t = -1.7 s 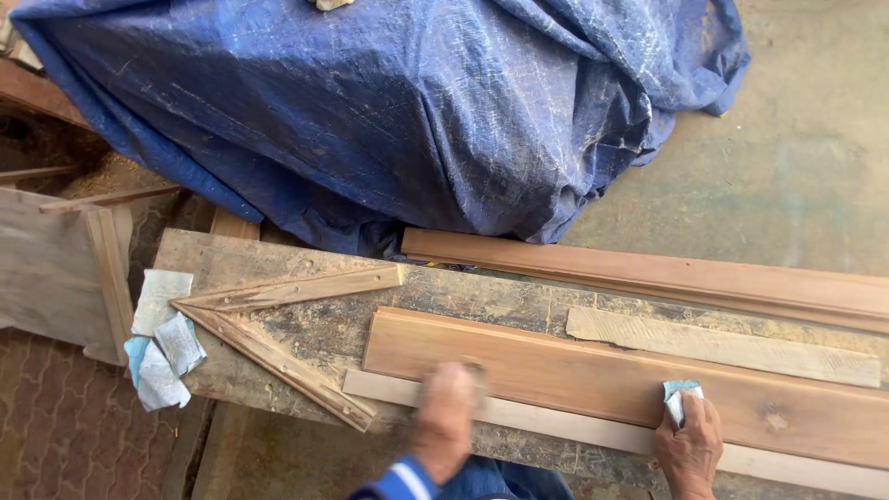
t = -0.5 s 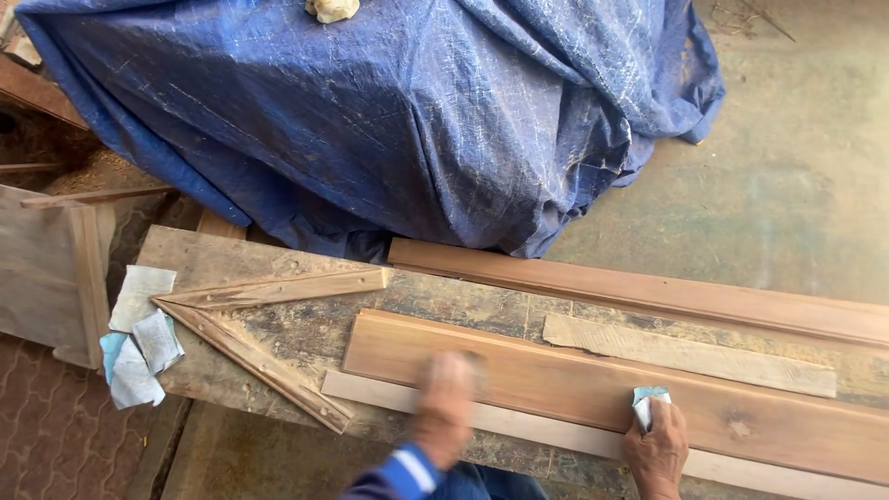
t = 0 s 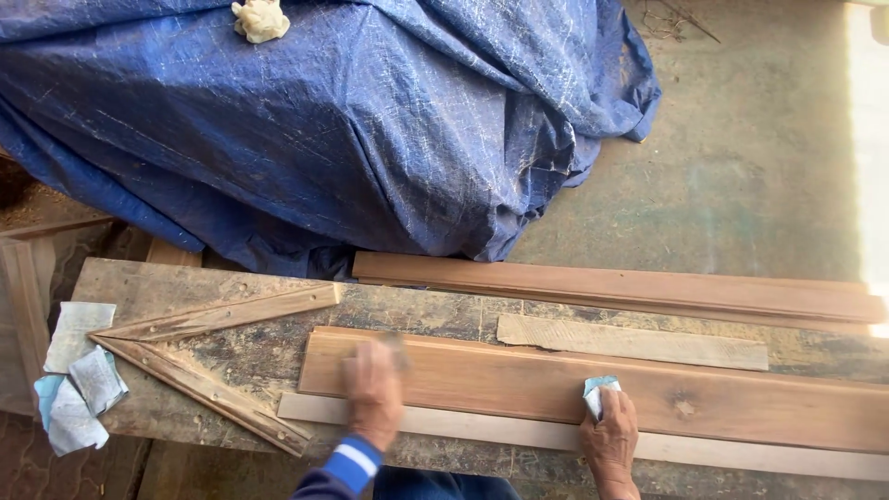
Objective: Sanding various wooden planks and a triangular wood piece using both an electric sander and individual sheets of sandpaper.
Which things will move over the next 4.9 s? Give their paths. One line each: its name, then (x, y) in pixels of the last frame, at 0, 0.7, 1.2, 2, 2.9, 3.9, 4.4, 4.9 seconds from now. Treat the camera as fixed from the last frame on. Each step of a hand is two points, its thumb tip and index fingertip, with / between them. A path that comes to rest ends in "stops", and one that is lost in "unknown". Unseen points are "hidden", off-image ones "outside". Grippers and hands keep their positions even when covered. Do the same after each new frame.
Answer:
worn brown sandpaper piece: (388, 356) (510, 393) (465, 373) (473, 390) (351, 354) (347, 354) (345, 357) (442, 399)
folded light blue sandpaper sheet: (600, 394) (623, 397) (664, 399) (666, 397) (432, 388) (411, 394) (483, 374) (703, 425)
left hand: (401, 373)/(398, 346) (494, 394)/(507, 375) (457, 379)/(470, 359) (461, 404)/(472, 377) (340, 372)/(355, 342) (341, 357)/(350, 343) (338, 364)/(347, 343) (428, 404)/(445, 380)
right hand: (595, 406)/(600, 393) (624, 405)/(622, 400) (656, 403)/(664, 396) (657, 399)/(664, 395) (439, 412)/(431, 389) (421, 392)/(430, 383) (471, 378)/(477, 365) (689, 432)/(686, 414)

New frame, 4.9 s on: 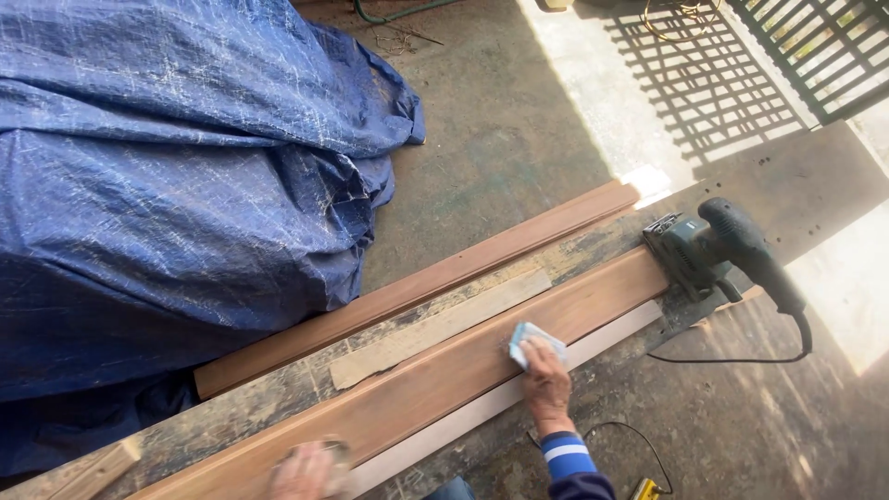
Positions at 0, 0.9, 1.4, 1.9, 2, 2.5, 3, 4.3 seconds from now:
worn brown sandpaper piece: (331, 465) (487, 371) (525, 355) (402, 403) (500, 362) (431, 380) (352, 401) (402, 407)
folded light blue sandpaper sheet: (535, 347) (560, 317) (565, 319) (571, 324) (572, 326) (569, 324) (565, 318) hidden
left hand: (320, 479)/(324, 446) (467, 391)/(475, 362) (518, 382)/(514, 345) (423, 413)/(417, 383) (500, 378)/(496, 351) (454, 381)/(447, 354) (364, 416)/(345, 392) (408, 427)/(395, 401)
right hand: (529, 360)/(520, 346) (564, 338)/(550, 315) stops

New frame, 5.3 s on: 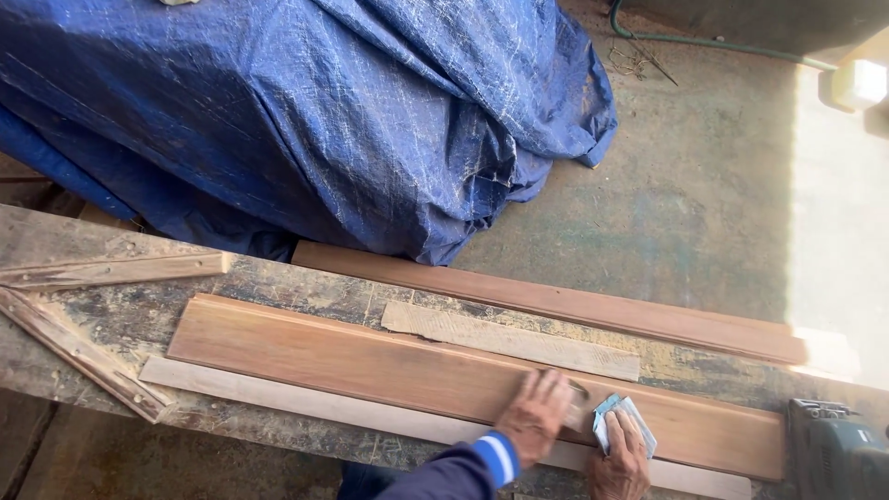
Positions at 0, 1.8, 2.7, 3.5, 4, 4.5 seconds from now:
worn brown sandpaper piece: (569, 404) (254, 353) (221, 321) (379, 355) (462, 377) (595, 406)
folded light blue sandpaper sheet: (622, 424) (535, 404) (389, 354) (616, 417) (705, 448) (729, 453)
left hand: (538, 402)/(552, 378) (263, 369)/(255, 338) (219, 348)/(217, 311) (378, 381)/(379, 345) (461, 398)/(459, 365) (596, 422)/(591, 388)
right hand: (609, 452)/(610, 412) (520, 437)/(522, 412) (386, 367)/(382, 341) (609, 432)/(605, 404) (696, 467)/(690, 435) (720, 481)/(717, 443)

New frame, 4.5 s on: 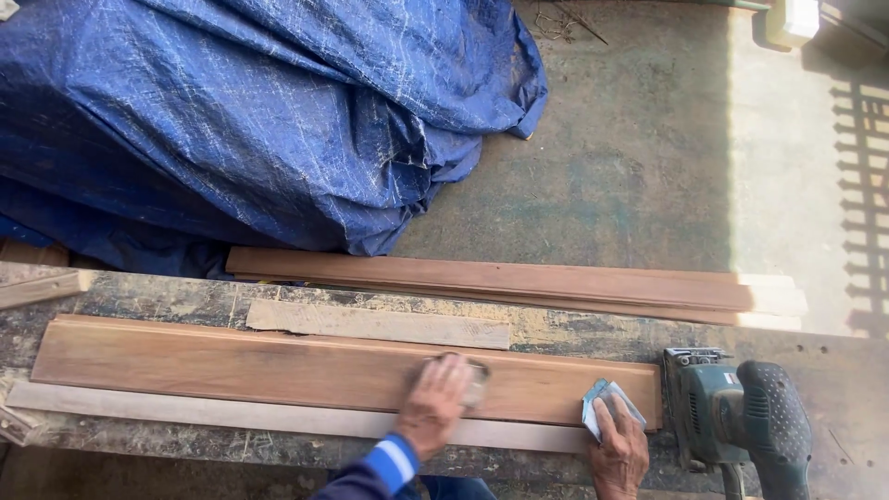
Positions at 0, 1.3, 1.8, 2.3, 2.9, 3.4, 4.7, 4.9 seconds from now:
worn brown sandpaper piece: (467, 382) (560, 399) (636, 404) (644, 393) (541, 408) (390, 393) (546, 416) (497, 424)
folded light blue sandpaper sheet: (610, 410) outside outside outside (653, 497) (592, 409) (630, 451) outside
left hand: (467, 397)/(463, 365) (545, 405)/(567, 385) (609, 408)/(635, 388) (620, 406)/(643, 382) (529, 415)/(547, 392) (375, 402)/(406, 382) (523, 439)/(549, 408) (486, 432)/(513, 413)
right hand: (603, 438)/(597, 402) outside/(652, 490) unknown

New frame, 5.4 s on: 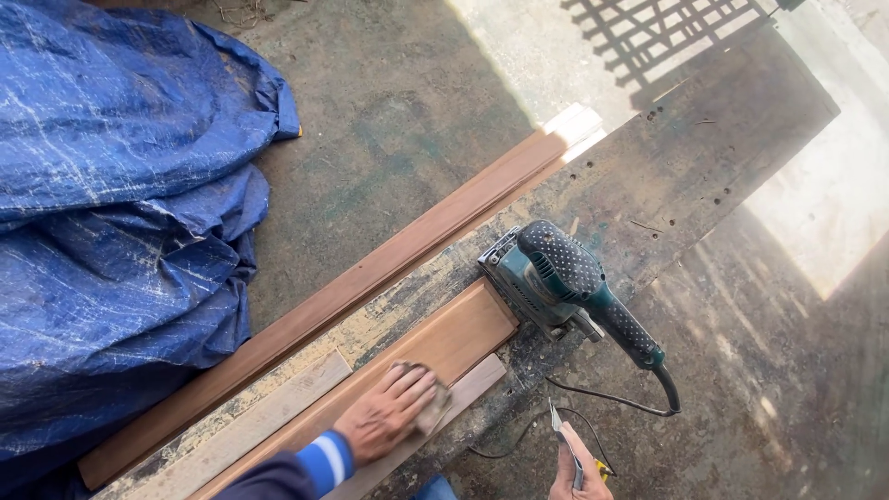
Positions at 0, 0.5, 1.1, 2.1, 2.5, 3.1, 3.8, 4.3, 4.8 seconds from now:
worn brown sandpaper piece: (428, 401) (501, 344) (517, 339) (323, 487) outside outside outside (420, 372) (399, 386)
folded light blue sandpaper sheet: (564, 437) (553, 442) (544, 443) (482, 418) (372, 459) (424, 395) (480, 326) (483, 338) (482, 336)
left hand: (418, 416)/(436, 383) (488, 373)/(499, 335) (502, 367)/(514, 330) outside/(323, 467) outside outside outside (410, 398)/(411, 361) (394, 403)/(392, 368)
right hand: (563, 445)/(565, 428) (556, 452)/(558, 435) (547, 454)/(549, 435) (477, 421)/(480, 400) (374, 458)/(365, 443) (419, 411)/(411, 395) (459, 341)/(452, 330) (479, 350)/(470, 333) (484, 356)/(469, 333)

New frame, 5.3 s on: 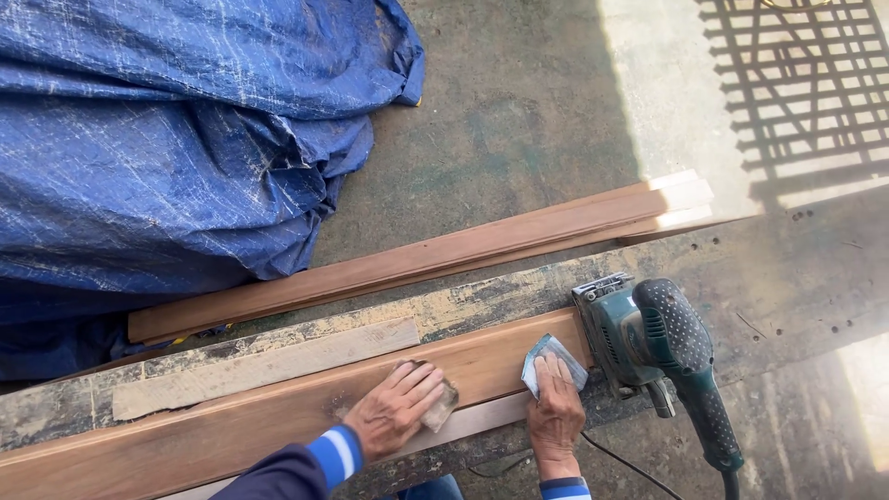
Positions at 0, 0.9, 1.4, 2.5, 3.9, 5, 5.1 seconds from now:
worn brown sandpaper piece: (436, 400) (463, 409) (470, 405) (499, 407) (99, 479) (87, 482) outside
folded light blue sandpaper sheet: (553, 365) (601, 463) (585, 455) (598, 431) (230, 464) (243, 446) (360, 413)
left hand: (433, 411)/(445, 381) (448, 437)/(464, 394) (451, 429)/(470, 391) (483, 427)/(495, 391) outside/(91, 461) outside/(68, 471) outside/(11, 484)
right hand: (547, 382)/(540, 357) (604, 473)/(608, 456) (588, 464)/(595, 446) (599, 435)/(601, 424) (242, 474)/(220, 454) (257, 466)/(226, 446) (351, 432)/(334, 409)

